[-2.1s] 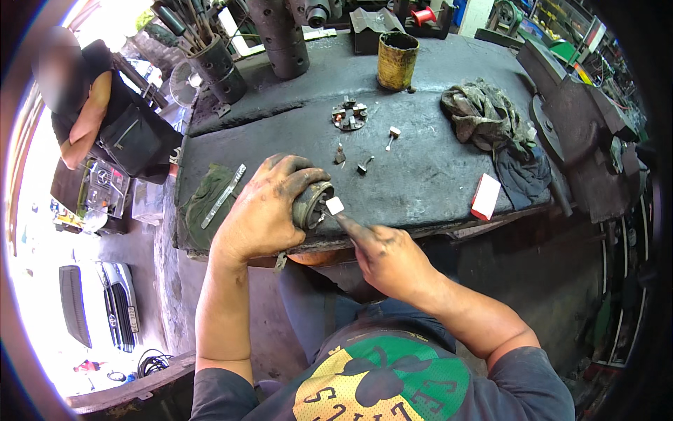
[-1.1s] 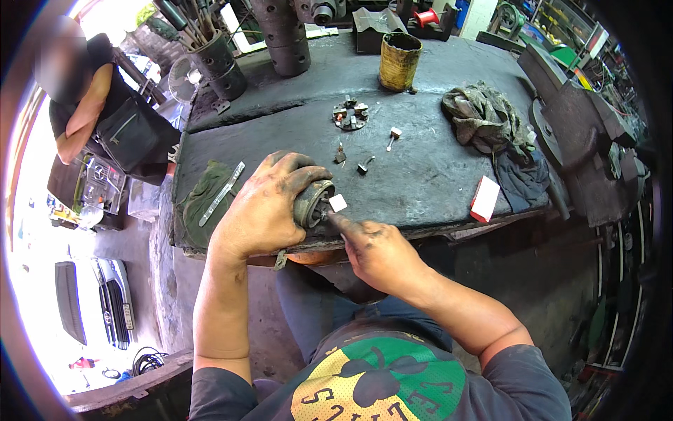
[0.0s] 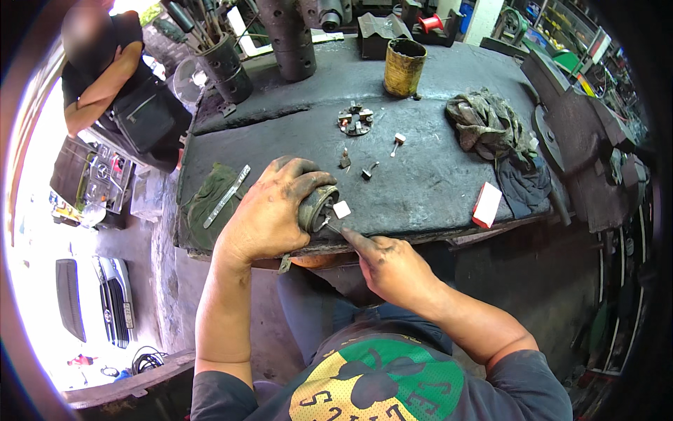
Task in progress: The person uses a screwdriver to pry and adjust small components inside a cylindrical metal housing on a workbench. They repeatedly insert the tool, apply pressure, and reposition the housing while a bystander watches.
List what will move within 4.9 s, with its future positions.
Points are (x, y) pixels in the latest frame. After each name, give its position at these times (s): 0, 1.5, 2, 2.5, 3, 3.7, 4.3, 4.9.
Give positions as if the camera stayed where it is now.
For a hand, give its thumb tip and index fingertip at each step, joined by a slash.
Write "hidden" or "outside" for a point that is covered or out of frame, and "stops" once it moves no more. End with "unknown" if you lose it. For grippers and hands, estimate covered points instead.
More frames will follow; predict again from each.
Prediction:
cylindrical metal motor housing: (311, 207) (315, 201) (316, 198) stops
large soldering iron: (331, 15) (331, 15) (331, 15) (331, 15) (331, 15) (333, 10) (506, 130) (414, 210)
orange hacksaw blade: (335, 229) (480, 149) stops
left hand: (303, 224)/(325, 179) (311, 221)/(322, 174) (311, 216)/(323, 170) (311, 217)/(324, 171) (311, 218)/(324, 171) (314, 217)/(325, 169) stops
right hand: (360, 256)/(342, 225) (408, 90)/(411, 69) (411, 198)/(391, 155) (370, 229)/(342, 207) (377, 220)/(344, 202) outside/(323, 18) (540, 174)/(526, 170) (467, 238)/(455, 201)

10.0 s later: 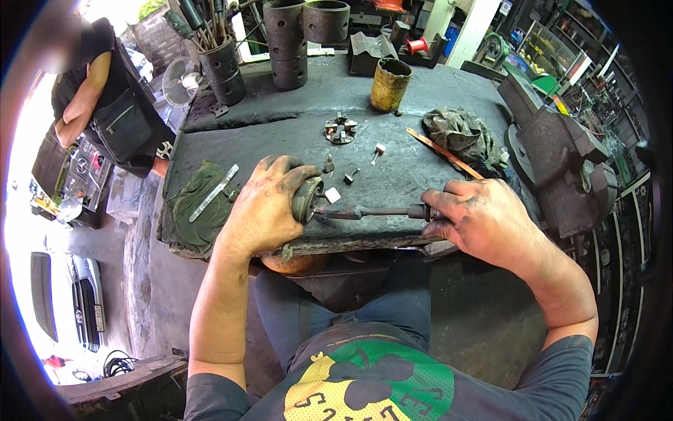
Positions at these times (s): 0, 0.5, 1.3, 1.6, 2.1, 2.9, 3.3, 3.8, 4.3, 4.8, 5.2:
large soldering iron: (389, 212) (390, 212) (388, 205) (388, 205) (390, 208) (431, 215) (440, 216) (445, 203) (456, 186) (453, 190) (451, 194)
flat silver solder bar: (214, 193) (214, 193) (214, 193) (214, 193) (214, 193) (214, 193) (222, 183) (219, 188) (251, 161) (315, 171) (314, 172)
left hand: (296, 213)/(311, 172) (296, 216)/(311, 172) (296, 214)/(311, 172) (295, 214)/(311, 172) (296, 215)/(313, 172) (284, 221)/(299, 170) (227, 191)/(222, 174) (215, 201)/(209, 184) (245, 179)/(250, 151) (294, 191)/(308, 165) (293, 190)/(302, 160)
right hand: (429, 233)/(431, 201) (429, 231)/(432, 203) (429, 224)/(428, 192) (430, 226)/(428, 193) (432, 228)/(427, 195) (467, 244)/(472, 209) (473, 241)/(479, 210) (481, 232)/(489, 200) (494, 230)/(508, 186) (493, 236)/(508, 186) (491, 235)/(505, 189)

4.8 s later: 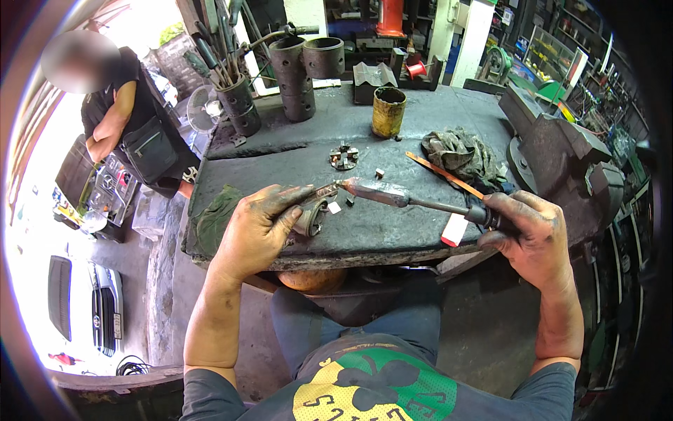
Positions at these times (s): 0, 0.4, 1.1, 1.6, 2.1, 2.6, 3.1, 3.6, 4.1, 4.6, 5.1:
large soldering iron: (434, 205) (434, 210) (376, 227) (373, 225) (368, 221) (366, 218) (366, 221) (368, 220) (368, 220) (369, 221) (409, 210)
flat silver solder bar: (311, 194) (310, 195) (275, 197) stops
left hand: (296, 212)/(308, 189) (296, 211)/(303, 185) (295, 211)/(280, 190) (297, 208)/(284, 190) stops
right hand: (476, 247)/(488, 198) (475, 246)/(486, 201) (424, 246)/(416, 215) (423, 242)/(411, 210) (419, 238)/(408, 206) (416, 235)/(408, 201) (416, 238)/(407, 204) (422, 238)/(411, 204) (420, 238)/(409, 204) (419, 237)/(409, 204) (461, 232)/(455, 191)

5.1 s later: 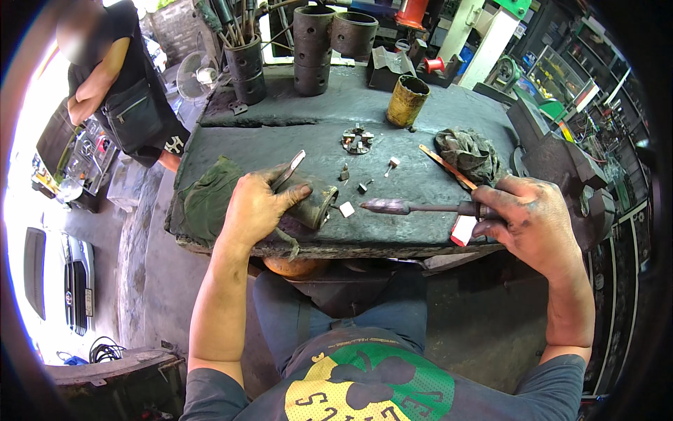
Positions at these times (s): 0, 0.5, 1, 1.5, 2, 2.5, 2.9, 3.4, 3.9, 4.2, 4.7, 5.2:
cylindrical metal motor housing: (312, 202) (311, 205) (311, 206) (313, 204) (314, 201) (308, 168) (305, 172) (306, 173) (298, 183) (296, 185) (288, 191) (288, 191)
large soldering iron: (435, 207) (449, 89) (366, 32) stops
flat silver solder bar: (287, 172) (287, 172) (284, 172) (283, 168) (276, 169) (268, 132) (257, 143) (270, 139) (257, 147) (255, 145) (227, 167) (230, 169)
small carbon brush with wire lead: (393, 163) (393, 163) (393, 163) (393, 163) (393, 163) (393, 163) (393, 163) (393, 163) (393, 163) (393, 163) (387, 165) (397, 243)
left hand: (308, 190)/(291, 169) (307, 191)/(287, 170) (305, 190)/(288, 175) (303, 190)/(289, 173) (298, 190)/(284, 170) (292, 153)/(285, 144) (285, 162)/(271, 141) (294, 158)/(276, 156) (286, 167)/(267, 155) (271, 165)/(251, 146) (229, 170)/(207, 147) (391, 268)/(395, 246)
right hand: (481, 234)/(482, 195) (463, 113)/(452, 125) (362, 26)/(349, 37) (470, 147)/(473, 134) (486, 163)/(485, 159) (484, 165)/(480, 161) (484, 164)/(481, 160) (485, 165)/(481, 160) (480, 168)/(484, 150) (486, 172)/(494, 151) (398, 170)/(383, 155) (390, 247)/(383, 236)

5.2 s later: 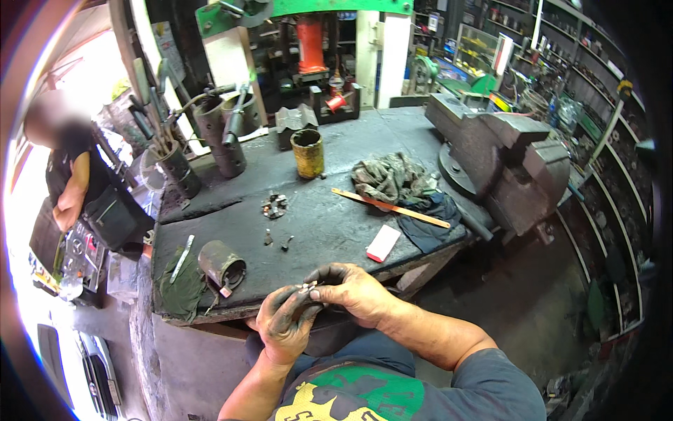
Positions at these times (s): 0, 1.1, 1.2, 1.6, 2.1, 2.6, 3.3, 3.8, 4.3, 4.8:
small carbon brush with wire lead: (307, 287) (336, 253) (340, 245) (466, 161) (521, 152) (527, 148) (527, 147) (527, 147) (526, 147) (414, 193)
ball-peen hammer: (463, 214) (449, 211) (457, 207) (552, 192) (563, 135) (540, 123) (545, 109) (537, 126) (535, 125) (481, 207)
left hand: (320, 307)/(304, 290) (326, 258)/(322, 242) (334, 252)/(328, 235) (453, 177)/(450, 160) (515, 158)/(513, 147) (517, 154)/(514, 147) (517, 154)/(516, 146) (517, 153)/(515, 145) (515, 154)/(514, 146) (407, 200)/(408, 188)
right hand: (308, 291)/(304, 282) (432, 203)/(439, 203) (435, 194)/(440, 193) (541, 202)/(540, 186) (560, 137)/(563, 139) (538, 124)/(543, 131) (538, 118)/(545, 124) (535, 127)/(546, 138) (532, 130)/(544, 137) (466, 208)/(479, 191)

